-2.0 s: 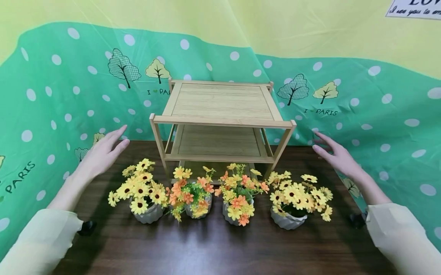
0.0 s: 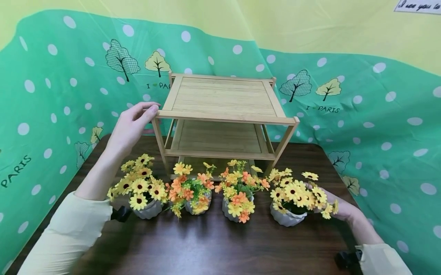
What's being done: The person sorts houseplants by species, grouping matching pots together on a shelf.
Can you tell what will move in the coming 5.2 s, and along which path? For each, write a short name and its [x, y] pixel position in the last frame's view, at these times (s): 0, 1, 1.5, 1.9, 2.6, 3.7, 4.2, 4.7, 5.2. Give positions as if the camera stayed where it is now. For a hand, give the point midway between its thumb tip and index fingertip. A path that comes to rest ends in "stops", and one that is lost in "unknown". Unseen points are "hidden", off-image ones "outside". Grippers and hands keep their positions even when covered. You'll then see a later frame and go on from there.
yellow sunflowers in white pot: [294, 199] [294, 199] [294, 199] [294, 199] [294, 199] [294, 199] [295, 198] [296, 197] [304, 195]

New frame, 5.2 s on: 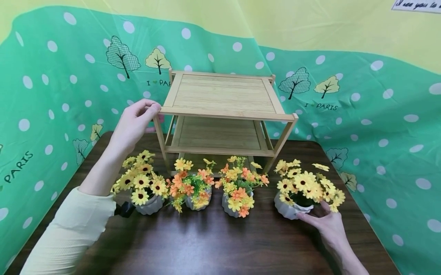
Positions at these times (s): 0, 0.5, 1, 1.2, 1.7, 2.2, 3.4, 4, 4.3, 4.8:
yellow sunflowers in white pot: [302, 190] [331, 168] [364, 100] [353, 68] [268, 43] [217, 47] [192, 63] stops
right hand: [312, 205] [339, 183] [367, 124] [354, 98] [276, 72] [232, 68] [208, 78] [218, 80] [230, 98] [193, 179]

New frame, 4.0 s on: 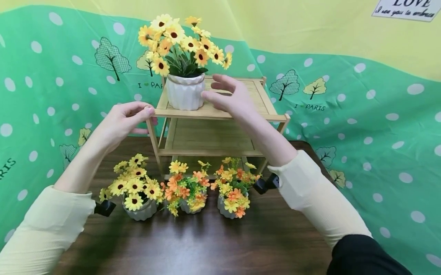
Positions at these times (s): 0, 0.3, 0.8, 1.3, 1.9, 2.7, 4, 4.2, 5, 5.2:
right hand: [213, 82] [226, 99] [192, 181] [166, 225] [156, 225] [151, 208] [154, 217] [154, 212] [140, 213] [140, 213]

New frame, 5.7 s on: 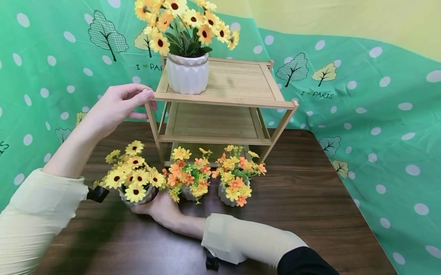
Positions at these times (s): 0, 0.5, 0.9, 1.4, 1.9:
yellow sunflowers in white pot: [134, 178] [128, 197] [121, 193] [118, 163] [160, 98]
left hand: [160, 95] [160, 95] [159, 95] [159, 94] [149, 90]
right hand: [143, 199] [143, 217] [141, 215] [140, 189] [179, 138]

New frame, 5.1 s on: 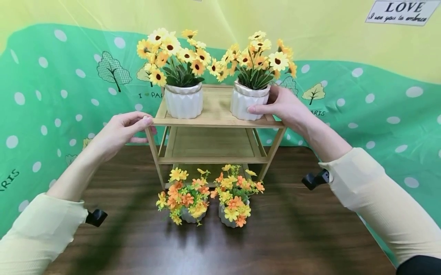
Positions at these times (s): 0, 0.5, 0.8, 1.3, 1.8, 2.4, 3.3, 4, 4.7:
orange and yellow flowers in small pot: [235, 196] [235, 196] [235, 196] [235, 196] [235, 196] [235, 197] [237, 197] [223, 146] [189, 141]
right hand: [258, 101] [278, 101] [305, 111] [290, 157] [260, 196] [248, 213] [251, 211] [234, 162] [200, 145]

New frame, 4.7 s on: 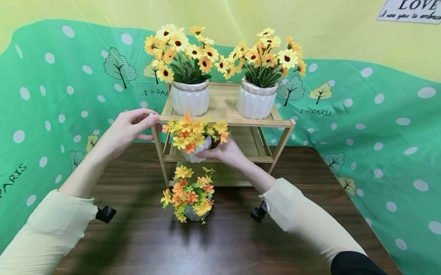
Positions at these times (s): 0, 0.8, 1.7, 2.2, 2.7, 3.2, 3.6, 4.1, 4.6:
orange and yellow flowers in small pot: [192, 196] [192, 196] [192, 196] [192, 196] [192, 196] [191, 193] [191, 195] [204, 199] [240, 152]
right hand: [206, 143] [202, 135] [228, 147] [236, 176] [223, 197] [207, 202] [206, 205] [219, 203] [249, 166]

